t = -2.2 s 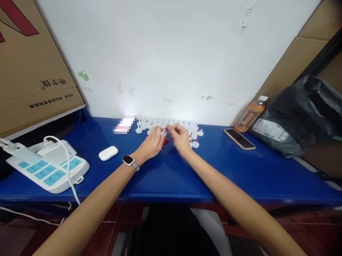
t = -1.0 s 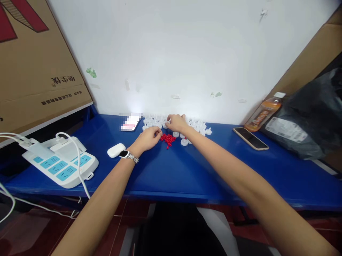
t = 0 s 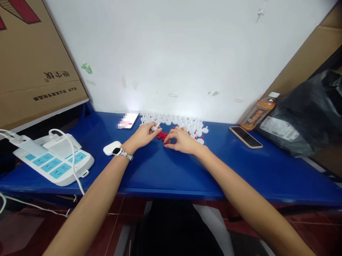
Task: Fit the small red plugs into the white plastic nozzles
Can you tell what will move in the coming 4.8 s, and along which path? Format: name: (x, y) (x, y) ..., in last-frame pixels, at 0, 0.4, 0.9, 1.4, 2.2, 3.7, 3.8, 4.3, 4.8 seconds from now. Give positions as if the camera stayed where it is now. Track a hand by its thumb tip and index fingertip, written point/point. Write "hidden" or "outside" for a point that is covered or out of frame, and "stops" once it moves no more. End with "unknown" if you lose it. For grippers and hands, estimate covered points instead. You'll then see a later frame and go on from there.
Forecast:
white plastic nozzle: (156, 128) (156, 129) (167, 132) (171, 132) stops
white plastic nozzle: hidden hidden hidden hidden hidden (166, 122) (164, 125) (160, 130) (161, 131)
small red plug: hidden (165, 141) (172, 128) (174, 128) (179, 129) hidden hidden hidden hidden
left hand: (163, 129)/(160, 131) (163, 130)/(161, 132) (172, 134)/(170, 135) (175, 134)/(173, 133) (172, 130)/(170, 123) (163, 128)/(163, 126) (165, 129)/(163, 122) (166, 131)/(165, 132) (165, 133)/(165, 132)
right hand: (165, 146)/(165, 145) (164, 144)/(166, 145) (171, 126)/(173, 128) (173, 123)/(175, 128) (176, 128)/(178, 130) (169, 119)/(168, 120) (168, 121)/(167, 122) (169, 142)/(171, 143) (168, 142)/(168, 143)

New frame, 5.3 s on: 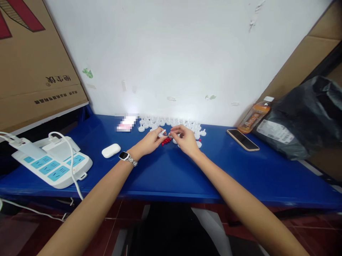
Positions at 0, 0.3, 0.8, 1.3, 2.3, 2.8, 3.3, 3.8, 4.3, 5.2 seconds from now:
white plastic nozzle: (171, 135) (171, 135) (171, 135) (171, 135) (171, 135) (171, 135) (171, 135) (168, 132) (167, 128) hidden
white plastic nozzle: (162, 134) (167, 135) (168, 136) (166, 136) (167, 134) (174, 144) (183, 142) (183, 142) (181, 140) (177, 139)
small red plug: (169, 134) (171, 130) (171, 131) (167, 131) (169, 131) (174, 140) (185, 137) (185, 137) (182, 136) (177, 134)
left hand: (167, 137)/(166, 137) (172, 139)/(168, 140) (172, 139)/(171, 137) (169, 140)/(170, 139) (171, 138)/(168, 137) (161, 134)/(161, 136) (162, 134)/(161, 136) (169, 130)/(170, 130) (166, 126)/(167, 125) (177, 136)/(178, 137)
right hand: (171, 133)/(170, 131) (172, 128)/(173, 129) (171, 130)/(170, 131) (168, 130)/(170, 139) (172, 130)/(173, 132) (174, 141)/(174, 141) (179, 137)/(179, 136) (177, 129)/(175, 126) (182, 139)/(179, 139) (191, 142)/(187, 140)

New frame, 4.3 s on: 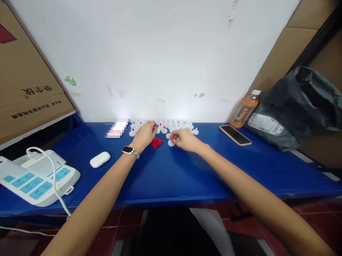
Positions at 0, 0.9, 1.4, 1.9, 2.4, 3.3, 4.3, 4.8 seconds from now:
white plastic nozzle: hidden hidden hidden (181, 128) (172, 128) (153, 139) (158, 139) (159, 139)
small red plug: hidden hidden hidden hidden hidden (159, 143) (159, 135) (160, 134)
left hand: (157, 129)/(158, 127) (169, 137)/(169, 139) (167, 132)/(168, 131) (170, 135)/(171, 137) (166, 134)/(164, 129) (157, 142)/(156, 144) (162, 143)/(160, 145) (163, 142)/(163, 139)
right hand: (174, 140)/(171, 141) (183, 143)/(179, 141) (180, 133)/(176, 129) (182, 130)/(181, 129) (174, 126)/(172, 127) (161, 142)/(160, 144) (160, 133)/(160, 140) (161, 133)/(163, 136)

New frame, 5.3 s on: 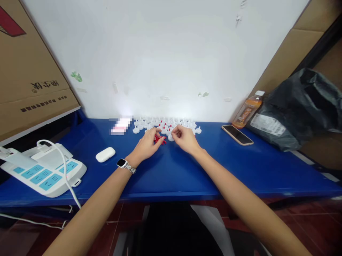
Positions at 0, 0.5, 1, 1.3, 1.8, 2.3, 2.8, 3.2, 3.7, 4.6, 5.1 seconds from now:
white plastic nozzle: hidden hidden (177, 125) (171, 124) (157, 131) (159, 133) (163, 133) (167, 136) (167, 134) (169, 142) (170, 141)
small red plug: hidden hidden hidden hidden hidden (166, 140) (168, 130) (169, 130) (170, 132) (168, 138) (170, 137)
left hand: (164, 138)/(163, 132) (167, 127)/(167, 127) (165, 131)/(165, 132) (166, 134)/(163, 126) (161, 133)/(160, 133) (163, 135)/(162, 134) (168, 135)/(167, 133) (172, 138)/(171, 138) (170, 137)/(168, 139) (161, 133)/(161, 133) (165, 135)/(164, 136)
right hand: (173, 135)/(172, 135) (181, 126)/(180, 125) (178, 125)/(176, 126) (173, 122)/(172, 123) (166, 140)/(165, 141) (167, 141)/(167, 143) (168, 130)/(169, 131) (170, 127)/(172, 129) (171, 126)/(172, 134) (169, 138)/(168, 140) (181, 127)/(179, 127)

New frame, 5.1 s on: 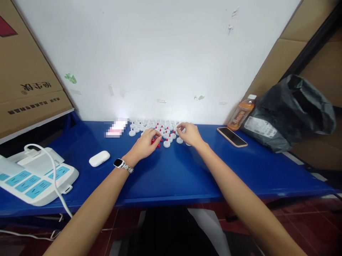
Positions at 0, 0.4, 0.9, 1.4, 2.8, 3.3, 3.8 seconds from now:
white plastic nozzle: hidden (181, 128) (173, 126) (152, 133) (162, 138) (161, 138) (163, 142)
small red plug: hidden hidden hidden (160, 142) (165, 133) (162, 134) (166, 138)
left hand: (161, 137)/(161, 139) (163, 139)/(163, 141) (164, 138)/(163, 132) (156, 135)/(155, 135) (166, 142)/(163, 143) (164, 142)/(163, 143) (164, 142)/(162, 136)
right hand: (178, 130)/(176, 130) (180, 127)/(178, 127) (176, 125)/(174, 125) (161, 141)/(160, 142) (164, 131)/(165, 135) (163, 133)/(163, 138) (164, 137)/(168, 138)

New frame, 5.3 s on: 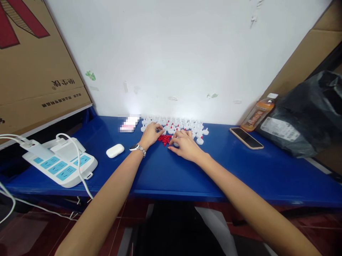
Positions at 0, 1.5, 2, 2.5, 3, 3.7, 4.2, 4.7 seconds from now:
white plastic nozzle: (159, 129) (170, 137) (169, 136) (174, 137) (174, 136) hidden hidden hidden
white plastic nozzle: hidden hidden hidden hidden (158, 124) (161, 127) (165, 130) (163, 131)
small red plug: (169, 144) (172, 133) (173, 133) (177, 133) (175, 132) hidden hidden hidden
left hand: (164, 130)/(163, 130) (175, 138)/(173, 130) (176, 140)/(173, 128) (158, 132)/(160, 131) (159, 125)/(159, 124) (161, 123)/(158, 125) (164, 125)/(161, 128) (163, 123)/(166, 130)
right hand: (169, 148)/(171, 147) (174, 131)/(175, 136) (174, 132)/(175, 133) (180, 142)/(179, 142) (178, 134)/(178, 136) (174, 142)/(173, 139) (172, 141)/(173, 141) (172, 139)/(172, 140)

